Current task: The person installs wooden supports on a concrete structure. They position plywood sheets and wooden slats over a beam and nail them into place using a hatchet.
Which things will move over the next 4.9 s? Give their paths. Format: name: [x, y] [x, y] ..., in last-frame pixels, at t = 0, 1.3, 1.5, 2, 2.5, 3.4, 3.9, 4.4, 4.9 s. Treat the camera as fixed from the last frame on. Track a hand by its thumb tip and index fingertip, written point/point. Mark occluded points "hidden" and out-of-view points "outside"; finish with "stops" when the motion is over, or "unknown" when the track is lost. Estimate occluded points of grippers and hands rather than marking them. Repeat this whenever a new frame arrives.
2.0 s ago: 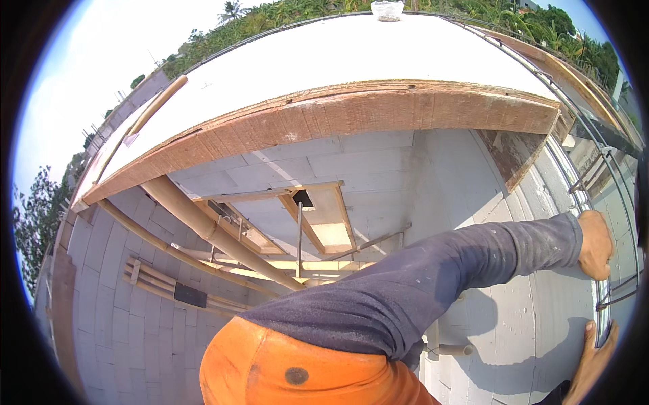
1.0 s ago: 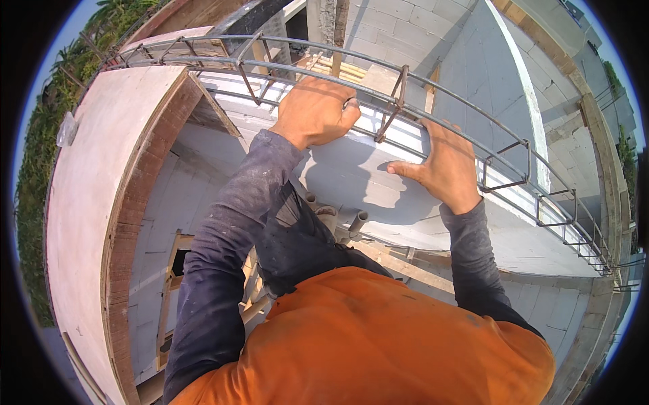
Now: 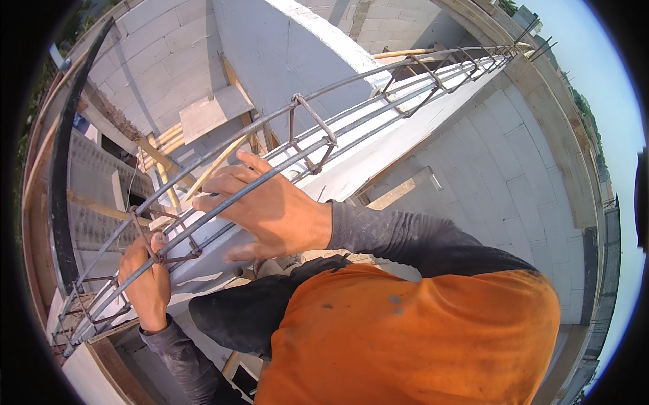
left hand: [155, 237]/[148, 245] [191, 285]/[151, 240] [193, 284]/[157, 237] [184, 286]/[151, 237] [195, 267]/[160, 223] [196, 254]/[154, 242] outside/[106, 404] outside unknown

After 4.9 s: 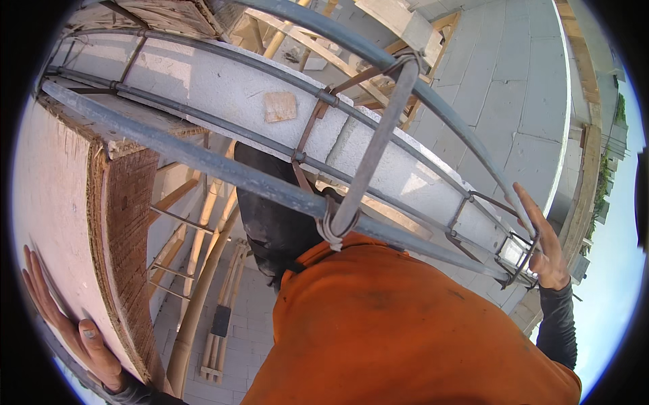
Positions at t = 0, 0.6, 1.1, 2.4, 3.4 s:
left hand: [87, 321]/[33, 257] [92, 293]/[50, 246] [116, 295]/[54, 235] [158, 295]/[67, 244] unknown
right hand: [536, 268]/[522, 187] [484, 265]/[503, 195] [478, 260]/[499, 195] [478, 247]/[489, 200] [483, 239]/[486, 210]

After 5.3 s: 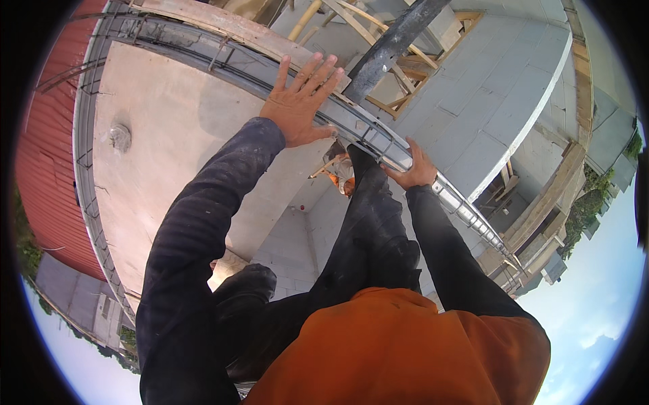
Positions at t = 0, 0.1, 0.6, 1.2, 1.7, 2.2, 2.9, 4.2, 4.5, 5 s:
left hand: [331, 131]/[338, 67] [280, 100]/[301, 35] [263, 107]/[286, 46] [250, 102]/[279, 42] [120, 142]/[140, 97] [375, 48]/[363, 35] unknown
right hand: [384, 167]/[409, 138] [384, 170]/[410, 138] [381, 175]/[406, 141] [372, 171]/[407, 137] [346, 199]/[388, 197] [297, 290]/[303, 298] [275, 374]/[246, 347] [281, 390]/[271, 376] [280, 369]/[274, 357] [283, 368]/[276, 355]

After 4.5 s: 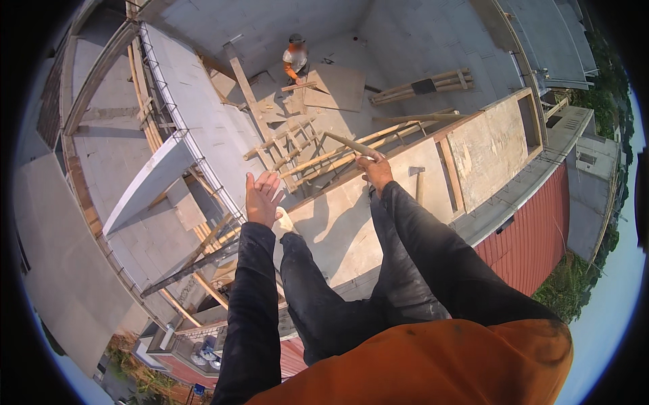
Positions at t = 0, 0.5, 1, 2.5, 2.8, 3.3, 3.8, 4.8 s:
short pale wooden slat: [299, 86] [299, 86] hidden [428, 231] [458, 228] [442, 291] [415, 308] [462, 286]
left hand: [249, 172]/[269, 172] [278, 149]/[293, 152] unknown
right hand: [357, 158]/[363, 152] [364, 141]/[368, 139] [362, 152]/[367, 150] [408, 250]/[405, 219] [453, 242]/[450, 222] [452, 274]/[440, 282] [428, 294]/[414, 306] [474, 277]/[463, 278]

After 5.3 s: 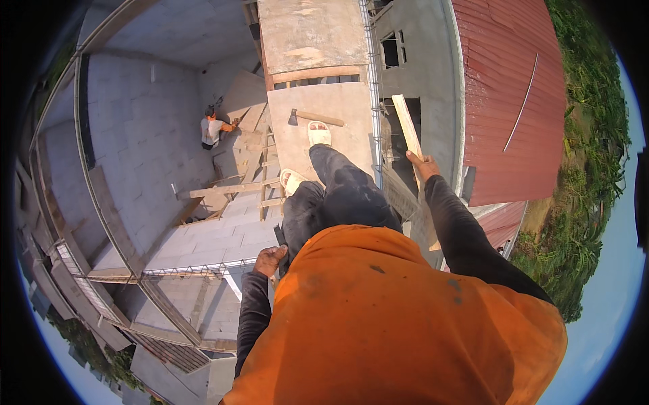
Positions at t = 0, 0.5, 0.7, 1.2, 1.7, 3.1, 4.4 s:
short pale wooden slat: [417, 167] [408, 199] [407, 188] [428, 180] [436, 171] [310, 91] [306, 81]
left hand: [284, 247]/[281, 260] [283, 261]/[278, 272] [289, 260]/[287, 272] [308, 249]/[307, 261] [321, 249]/[324, 258] [244, 114]/[237, 114] [262, 88]/[260, 87]
right hand: [405, 154]/[414, 162] [398, 187]/[406, 194] [397, 174]/[407, 180] [417, 162]/[424, 170] [423, 162]/[427, 162] [310, 96]/[304, 85] [313, 87]/[311, 77]

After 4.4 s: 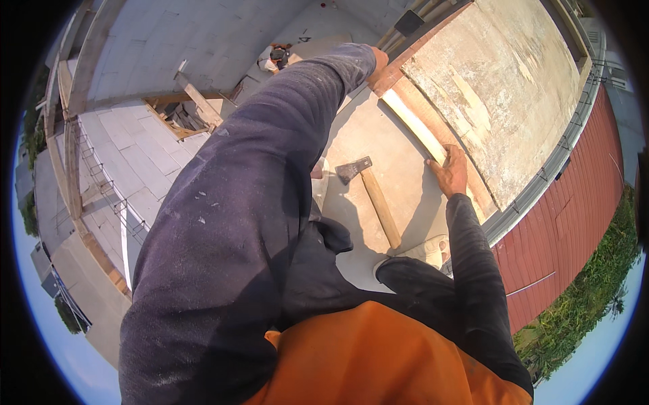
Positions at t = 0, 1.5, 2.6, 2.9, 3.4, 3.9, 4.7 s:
short pale wooden slat: [431, 145] [365, 143] [265, 44] [304, 64] [310, 65] [283, 83] [328, 76]
weathered plywood sheet: [497, 91] [497, 91] [497, 91] [497, 91] [492, 108] [514, 89] [504, 78]
left hand: [372, 77]/[371, 72] [300, 137]/[310, 106] [262, 49]/[243, 51] [316, 64]/[305, 54] [345, 75]/[338, 69] [311, 81]/[297, 78] [342, 81]/[336, 76]
right hand: [429, 163]/[443, 149] [340, 153]/[359, 125] [394, 134]/[406, 126] [405, 143]/[412, 140] [460, 159]/[483, 151] [457, 154]/[477, 136] [420, 119]/[426, 109]

